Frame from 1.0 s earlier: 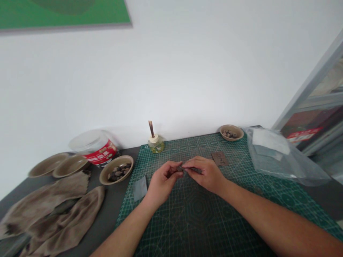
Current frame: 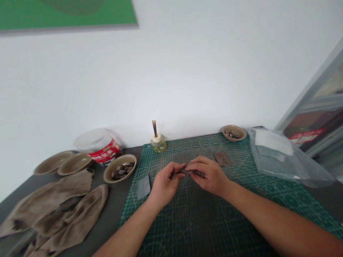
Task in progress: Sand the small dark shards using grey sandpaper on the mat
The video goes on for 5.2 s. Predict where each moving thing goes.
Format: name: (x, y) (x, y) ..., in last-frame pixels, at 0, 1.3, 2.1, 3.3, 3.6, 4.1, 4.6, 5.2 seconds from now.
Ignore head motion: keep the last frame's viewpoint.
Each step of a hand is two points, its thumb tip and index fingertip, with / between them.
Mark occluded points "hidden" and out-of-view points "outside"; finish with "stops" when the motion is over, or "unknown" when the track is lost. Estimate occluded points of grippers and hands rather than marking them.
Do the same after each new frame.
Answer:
folded grey sandpaper: (194, 172) (195, 167) (188, 173) (186, 173) (186, 174) (186, 172) (185, 168) (183, 171)
left hand: (183, 175)/(185, 170) (186, 174)/(183, 175) (183, 173)/(181, 176) (183, 175)/(180, 178) (185, 175)/(181, 178) (184, 173)/(180, 176) (182, 172)/(178, 176) (181, 175)/(177, 179)
right hand: (191, 175)/(185, 174) (191, 171)/(188, 166) (192, 175)/(178, 165) (191, 175)/(180, 166) (193, 175)/(181, 164) (190, 178)/(181, 163) (190, 176)/(182, 161) (190, 177)/(178, 165)

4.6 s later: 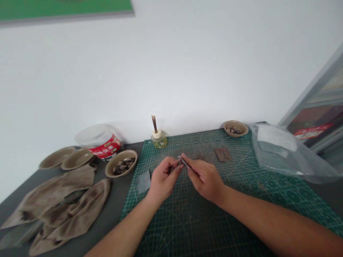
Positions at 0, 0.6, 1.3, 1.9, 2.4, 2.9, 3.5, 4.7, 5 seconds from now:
folded grey sandpaper: (185, 163) (183, 166) (188, 165) (192, 213) (197, 236) (205, 232) (193, 223) (191, 219) (191, 218)
small dark shard: (179, 163) (178, 162) (176, 160) (180, 173) (195, 214) (206, 207) (202, 217) (195, 225) (194, 227)
left hand: (182, 167)/(178, 171) (181, 170)/(177, 174) (178, 165)/(173, 167) (180, 180)/(178, 173) (194, 222)/(191, 224) (201, 250)/(207, 233) (190, 235)/(195, 222) (186, 232)/(193, 218) (186, 232)/(193, 219)
right hand: (189, 171)/(181, 156) (190, 172)/(178, 160) (188, 169)/(186, 166) (196, 216)/(189, 199) (196, 228)/(190, 211) (203, 213)/(201, 205) (202, 225)/(197, 218) (194, 230)/(190, 229) (193, 229)/(190, 231)

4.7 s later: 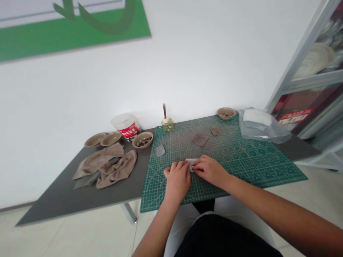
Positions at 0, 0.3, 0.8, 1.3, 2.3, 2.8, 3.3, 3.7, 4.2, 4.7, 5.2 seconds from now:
folded grey sandpaper: (191, 164) (191, 164) (191, 164) (194, 166) (192, 165) (192, 165) (191, 165) (193, 164) (190, 167) (192, 165) (201, 154)
small dark shard: (194, 168) (193, 169) (193, 163) (200, 165) (194, 161) (195, 164) (194, 162) (197, 160) (182, 165) (177, 163) (179, 161)
left hand: (188, 170)/(193, 164) (189, 170)/(193, 165) (186, 169)/(191, 161) (187, 170)/(191, 163) (185, 169)/(189, 161) (186, 169)/(191, 162) (187, 170)/(191, 163) (188, 170)/(191, 163) (180, 166)/(181, 166) (175, 166)/(179, 163) (179, 165)/(180, 161)
right hand: (194, 169)/(191, 171) (193, 169)/(191, 171) (195, 169)/(193, 169) (197, 168)/(196, 168) (194, 166)/(194, 167) (193, 168)/(191, 168) (195, 165)/(195, 166) (193, 165)/(196, 167) (185, 170)/(182, 164) (193, 169)/(194, 159) (199, 157)/(200, 156)

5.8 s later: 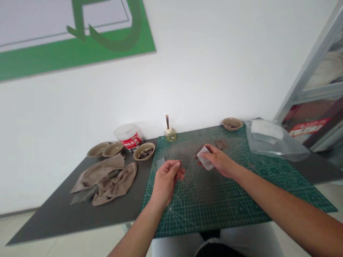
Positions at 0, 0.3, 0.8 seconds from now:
folded grey sandpaper: (205, 158) (199, 144) (195, 148)
small dark shard: (180, 163) (187, 149) (187, 149)
left hand: (180, 165)/(181, 164) (188, 150)/(186, 151) (190, 153)/(188, 150)
right hand: (200, 154)/(200, 154) (194, 144)/(195, 146) (191, 150)/(191, 150)

